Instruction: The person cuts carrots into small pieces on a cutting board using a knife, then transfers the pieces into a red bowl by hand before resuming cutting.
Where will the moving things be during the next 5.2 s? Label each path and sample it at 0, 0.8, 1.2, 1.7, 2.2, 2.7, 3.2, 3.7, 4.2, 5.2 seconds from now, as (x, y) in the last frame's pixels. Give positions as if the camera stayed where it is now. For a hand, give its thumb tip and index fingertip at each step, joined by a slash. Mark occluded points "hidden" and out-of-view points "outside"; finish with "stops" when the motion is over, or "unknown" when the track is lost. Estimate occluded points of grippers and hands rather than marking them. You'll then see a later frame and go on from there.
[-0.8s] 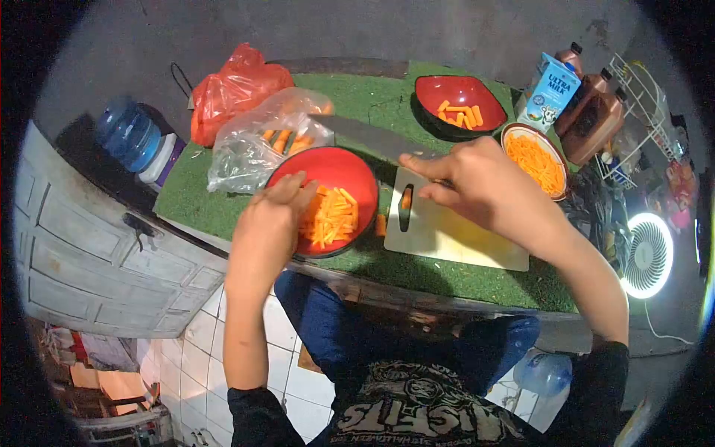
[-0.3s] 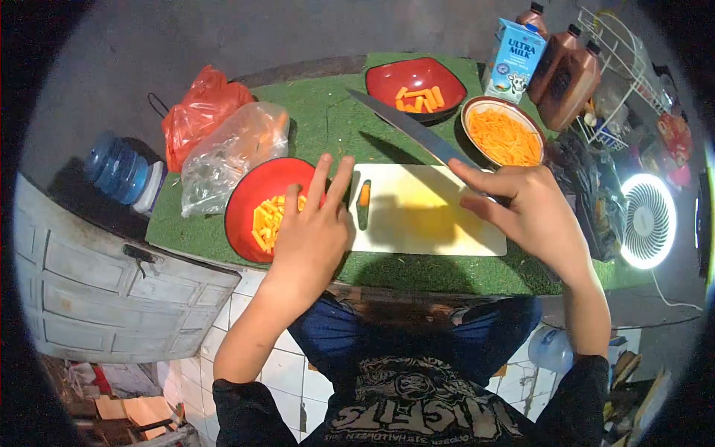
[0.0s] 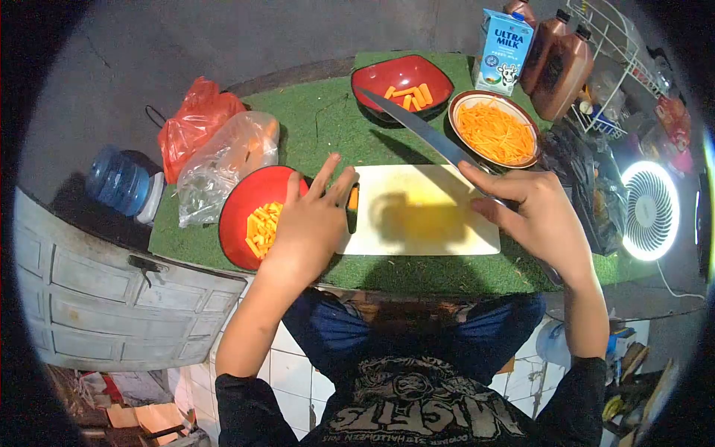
large steel kitchen knife: (440, 143) (474, 203) (454, 213) (446, 213) (438, 206) (447, 213) (491, 225) (469, 227) (437, 211) (427, 202)
short orange carrot piece: hidden (437, 211) (434, 211) (434, 209) (436, 212) (438, 215) (437, 207) (425, 214) stops
left hand: (331, 224)/(332, 209) (438, 230)/(430, 195) (431, 223)/(423, 200) (433, 220)/(429, 205) (430, 221)/(430, 208) (431, 228)/(436, 200) (433, 217)/(435, 195) (424, 224)/(429, 199) (421, 225)/(418, 205) (419, 220)/(417, 207)
right hand: (480, 208)/(462, 163) (495, 247)/(492, 198) (466, 271)/(472, 210) (460, 278)/(465, 214) (441, 284)/(456, 225) (452, 271)/(457, 216) (504, 268)/(500, 220) (482, 274)/(482, 225) (445, 274)/(445, 229) (446, 253)/(438, 196)

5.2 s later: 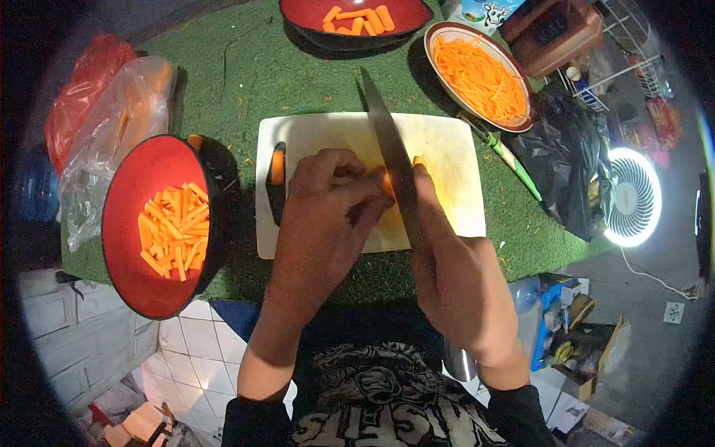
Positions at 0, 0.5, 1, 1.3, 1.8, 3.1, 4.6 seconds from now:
large steel kitchen knife: (401, 179) (408, 167) (385, 169) (394, 166) (387, 173) (509, 213) (147, 194)
short orange carrot piece: (387, 183) (387, 186) (381, 190) (383, 187) (382, 187) (402, 189) hidden
left hand: (383, 201)/(378, 180) (380, 206)/(374, 181) (380, 200)/(375, 183) (379, 202)/(374, 181) (377, 205)/(374, 180) (381, 190)/(384, 185) (126, 273)/(116, 225)
right hand: (429, 256)/(420, 171) (428, 219)/(423, 146) (407, 242)/(400, 162) (408, 217)/(410, 143) (408, 231)/(403, 157) (513, 267)/(525, 197) (236, 251)/(200, 208)

